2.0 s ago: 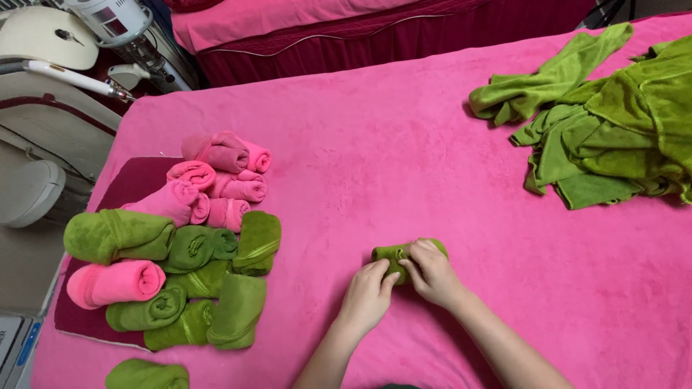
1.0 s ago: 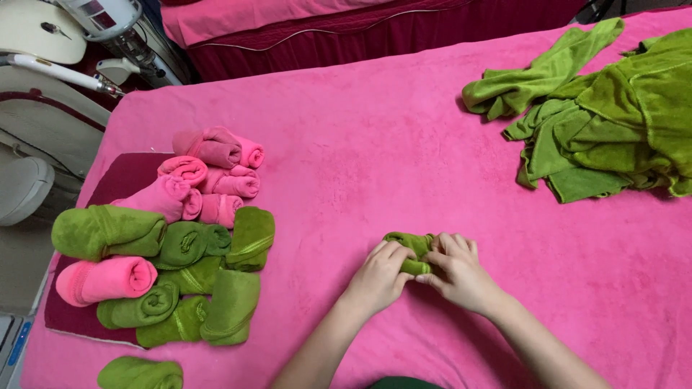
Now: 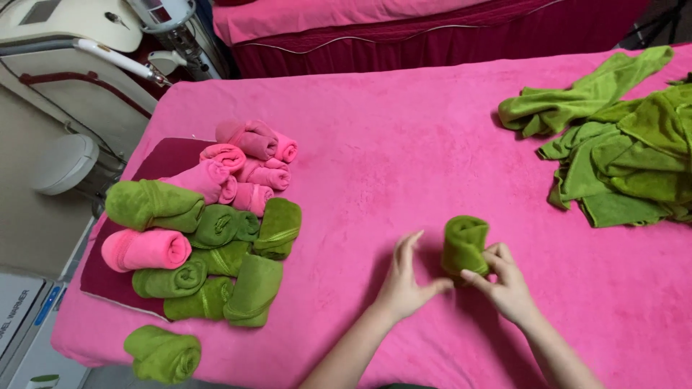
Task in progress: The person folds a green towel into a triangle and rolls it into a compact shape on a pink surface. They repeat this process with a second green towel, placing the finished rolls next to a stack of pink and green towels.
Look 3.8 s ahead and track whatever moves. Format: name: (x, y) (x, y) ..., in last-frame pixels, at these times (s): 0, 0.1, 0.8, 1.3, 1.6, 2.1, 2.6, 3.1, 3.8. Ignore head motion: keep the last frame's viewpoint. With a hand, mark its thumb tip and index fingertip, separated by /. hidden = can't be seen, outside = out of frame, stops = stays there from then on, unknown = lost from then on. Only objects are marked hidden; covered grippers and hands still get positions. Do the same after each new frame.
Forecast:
rolled green towel: (465, 249) (449, 261) (118, 383) (127, 365) (162, 317) hidden hidden hidden hidden
green towel: (664, 130) (664, 130) (664, 130) (664, 130) (664, 130) (664, 130) outside hidden (535, 216)
left hand: (451, 285)/(422, 235) (450, 309)/(415, 247) outside/(112, 372) (121, 369)/(104, 375) (175, 327)/(127, 334) unknown
right hand: (461, 274)/(464, 269) (457, 280)/(455, 273) (416, 306)/(407, 287) (422, 304)/(415, 288) (436, 309)/(428, 295) (644, 217)/(662, 195) (688, 188)/outside (670, 217)/(664, 205) (455, 299)/(440, 286)

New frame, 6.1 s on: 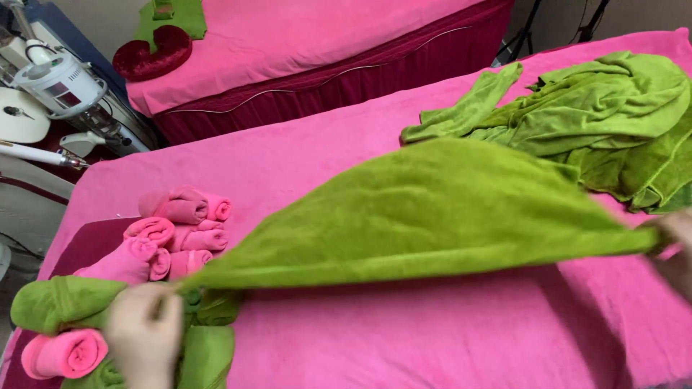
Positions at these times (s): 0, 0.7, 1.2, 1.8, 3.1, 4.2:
green towel: (432, 216) (425, 266) (428, 266) (403, 266) (407, 233) (397, 242)
left hand: (168, 296)/(172, 296) (210, 328)/(220, 326) (224, 320)/(231, 317) (373, 264)/(361, 248) (364, 297)/(366, 295) (212, 254)/(207, 252)
right hand: (612, 259)/(620, 250) (609, 329)/(608, 319) (639, 306)/(622, 303) (414, 276)/(410, 272) (467, 169)/(471, 160) (577, 154)/(594, 142)

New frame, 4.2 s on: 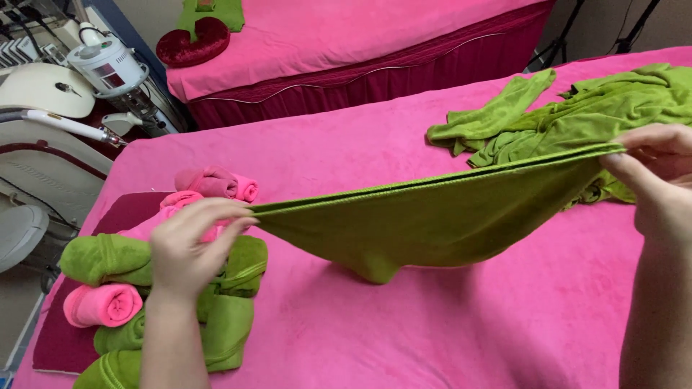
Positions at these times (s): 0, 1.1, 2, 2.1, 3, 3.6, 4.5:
green towel: (422, 221) (398, 187) (407, 262) (406, 263) (399, 257) (397, 249) (400, 248)
left hand: (250, 217)/(247, 215) (277, 247)/(291, 244) (332, 210)/(318, 206) (330, 202)/(315, 197) (329, 209)/(316, 194) (360, 250)/(344, 225) (332, 339)/(331, 328)
right hand: (607, 154)/(625, 142) (531, 221)/(528, 214) (458, 203)/(469, 192) (453, 191)/(464, 177) (427, 196)/(436, 176) (424, 256)/(433, 230) (504, 323)/(493, 309)

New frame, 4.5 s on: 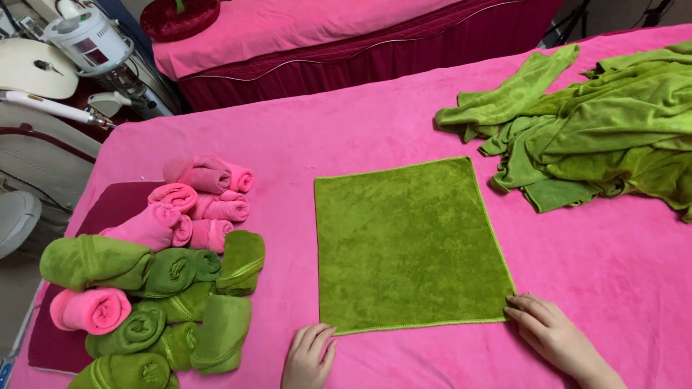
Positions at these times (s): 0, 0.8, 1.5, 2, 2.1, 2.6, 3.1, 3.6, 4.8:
green towel: (407, 244) (369, 221) (363, 215) (366, 213) (371, 211) (404, 258) (404, 258) (403, 253) (410, 255)
left hand: (334, 340)/(334, 329) (324, 334)/(323, 330) (332, 328)/(317, 319) (318, 310)/(315, 312) (299, 297)/(299, 299) (306, 309)/(302, 301) (297, 312)/(297, 304) (297, 303)/(297, 304) (390, 239)/(388, 218)
right hand: (517, 326)/(506, 310) (346, 157)/(340, 155) (410, 139)/(417, 127) (453, 158)/(454, 154) (471, 164)/(471, 160) (504, 243)/(505, 227) (397, 190)/(395, 189) (394, 188)/(393, 184) (437, 250)/(435, 231)

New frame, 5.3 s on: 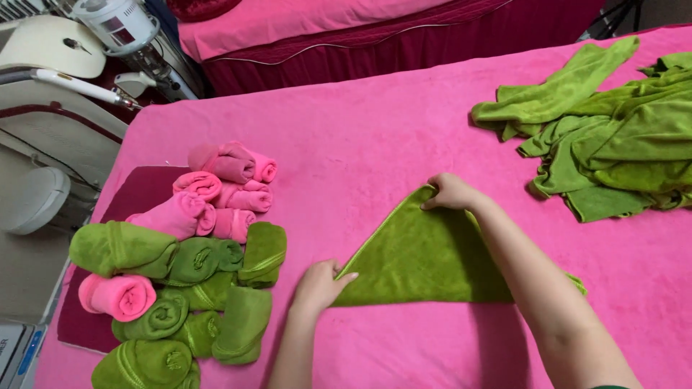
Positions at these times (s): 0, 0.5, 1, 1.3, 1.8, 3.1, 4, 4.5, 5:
green towel: (427, 257) (431, 264) (445, 263) (437, 266) (432, 249) (425, 248) (417, 224) stops
left hand: (354, 282)/(338, 280) (328, 275)/(329, 279) (336, 233)/(343, 234) (342, 158)/(366, 159) (428, 250)/(426, 224) (429, 296)/(431, 261) (408, 296)/(400, 271) (418, 299)/(425, 267) (418, 310)/(426, 269)
right hand: (422, 209)/(428, 197) (445, 262)/(431, 250) (444, 294)/(436, 276) (459, 289)/(449, 266) (450, 269)/(463, 227) (449, 284)/(432, 258) (430, 236)/(428, 227) (420, 233)/(420, 232) (406, 218)/(402, 190)

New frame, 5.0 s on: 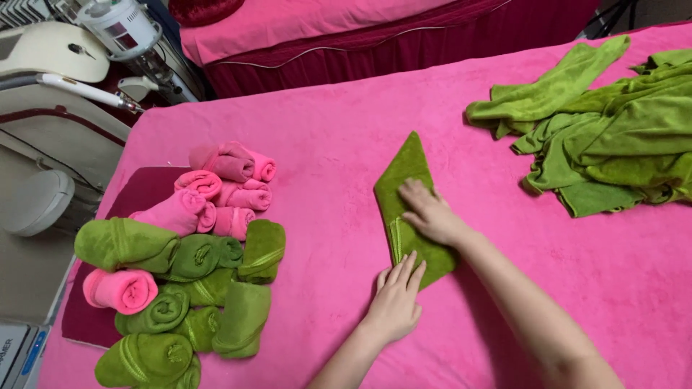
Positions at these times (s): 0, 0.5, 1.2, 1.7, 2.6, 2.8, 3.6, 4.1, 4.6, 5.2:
green towel: (413, 216) (415, 212) (411, 205) (412, 207) (413, 229) (412, 226) (417, 228) (414, 223) (412, 223) (411, 252)
left hand: (417, 304)/(424, 264) (398, 281)/(404, 267) (399, 245)/(394, 244) (409, 270)/(399, 243) (390, 265)/(386, 259) (391, 251)/(382, 252) (405, 269)/(408, 247) (396, 274)/(405, 241) (392, 258)/(402, 228) (405, 258)/(396, 252)
right hand: (405, 215)/(400, 188) (444, 267)/(432, 253) (432, 242)/(436, 240) (440, 248)/(433, 237) (426, 258)/(426, 260) (424, 251)/(426, 252) (412, 226)/(397, 218) (437, 229)/(429, 206) (425, 255)/(424, 237) (426, 253)/(423, 254)

